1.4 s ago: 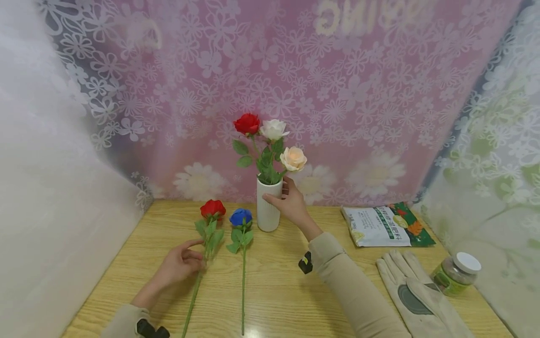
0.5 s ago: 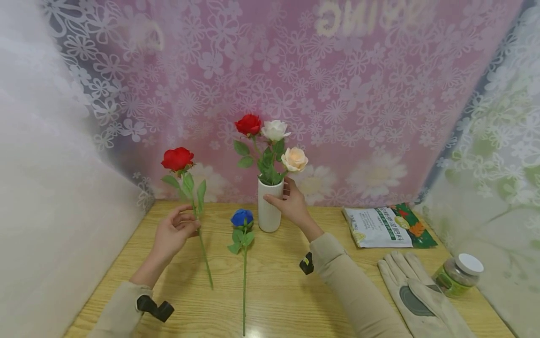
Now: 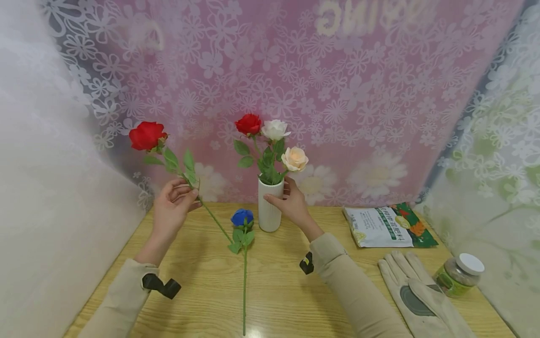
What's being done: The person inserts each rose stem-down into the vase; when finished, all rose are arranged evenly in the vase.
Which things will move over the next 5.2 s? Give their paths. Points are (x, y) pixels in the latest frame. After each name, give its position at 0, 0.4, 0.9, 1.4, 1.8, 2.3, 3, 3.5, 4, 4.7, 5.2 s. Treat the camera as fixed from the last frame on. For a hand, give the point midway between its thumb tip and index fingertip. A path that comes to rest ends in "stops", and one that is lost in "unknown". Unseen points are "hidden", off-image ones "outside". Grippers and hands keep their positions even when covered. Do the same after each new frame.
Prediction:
red rose: (177, 169) (170, 154) (168, 142) (169, 135) (178, 129) (198, 127) (217, 135) (223, 133) (229, 131) (241, 137) (246, 142)
left hand: (200, 187) (201, 169) (204, 155) (208, 147) (217, 143) (231, 144) (245, 150) (251, 151) (254, 151) (262, 159) (263, 163)

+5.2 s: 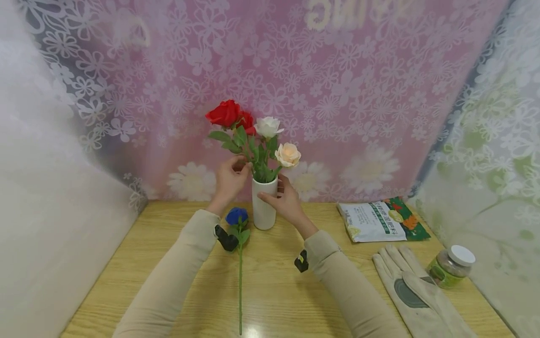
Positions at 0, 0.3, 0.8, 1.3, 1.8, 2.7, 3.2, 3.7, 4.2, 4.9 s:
red rose: (238, 140) (244, 147) (247, 153) stops
blue rose: (241, 246) (241, 246) (241, 246) (241, 246) (241, 246) (241, 246) (241, 246) (244, 245) (247, 245) (229, 219)
left hand: (256, 161) (259, 170) (261, 173) (259, 171) (254, 185) (238, 233) (243, 248) (248, 250) (251, 247) (237, 224)

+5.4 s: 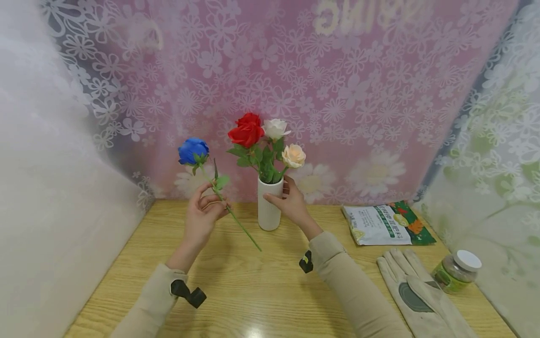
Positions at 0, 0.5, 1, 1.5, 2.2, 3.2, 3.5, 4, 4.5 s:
blue rose: (213, 187) (192, 155) (188, 141) (208, 139) (235, 142) (263, 155) (267, 157) (273, 157) (272, 163)
left hand: (226, 192) (215, 165) (216, 153) (232, 153) (251, 157) (272, 171) (274, 171) (275, 172) (274, 180)

